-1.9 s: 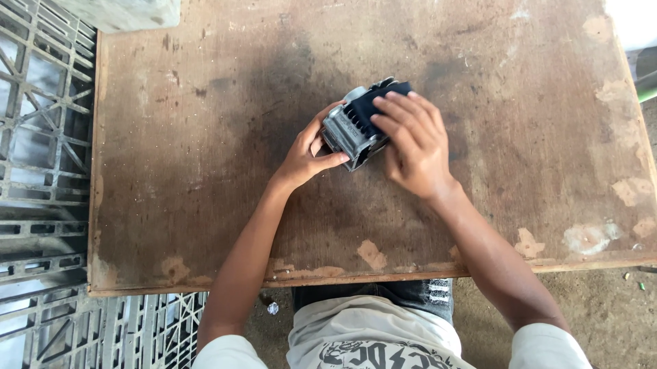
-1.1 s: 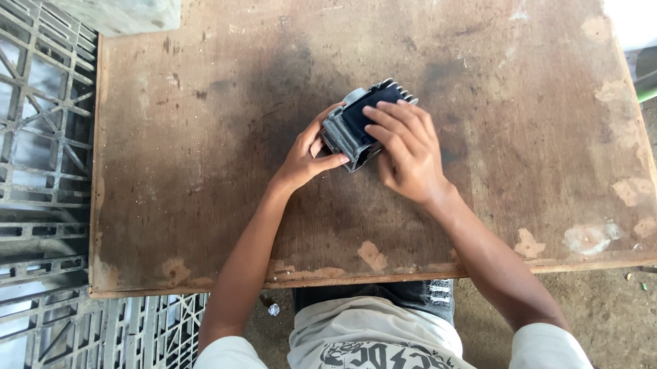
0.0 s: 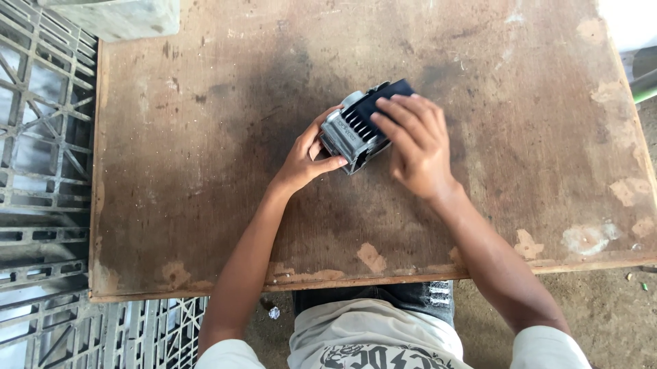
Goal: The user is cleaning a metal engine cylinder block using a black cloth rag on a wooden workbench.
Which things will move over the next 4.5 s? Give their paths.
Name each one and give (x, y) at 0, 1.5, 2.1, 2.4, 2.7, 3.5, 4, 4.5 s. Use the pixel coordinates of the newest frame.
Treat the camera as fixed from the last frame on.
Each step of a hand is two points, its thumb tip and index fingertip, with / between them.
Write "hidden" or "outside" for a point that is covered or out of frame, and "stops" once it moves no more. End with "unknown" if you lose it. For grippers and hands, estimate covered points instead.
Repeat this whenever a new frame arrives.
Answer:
folded black cloth: (386, 106) (375, 113) (388, 103) (374, 113) (373, 113) (392, 100) (387, 103) (378, 110)
right hand: (403, 127)/(369, 116) (396, 134)/(362, 123) (403, 132)/(373, 114) (393, 139)/(362, 124) (394, 139)/(360, 124) (407, 127)/(376, 110) (407, 128)/(372, 113) (400, 135)/(366, 121)

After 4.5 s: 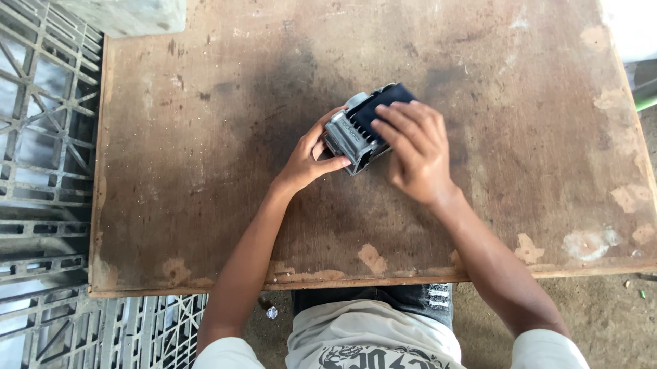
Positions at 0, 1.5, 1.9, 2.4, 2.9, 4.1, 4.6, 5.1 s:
folded black cloth: (384, 111) (378, 115) (376, 116) (382, 112) (391, 106) (377, 117) (387, 108) (397, 106)

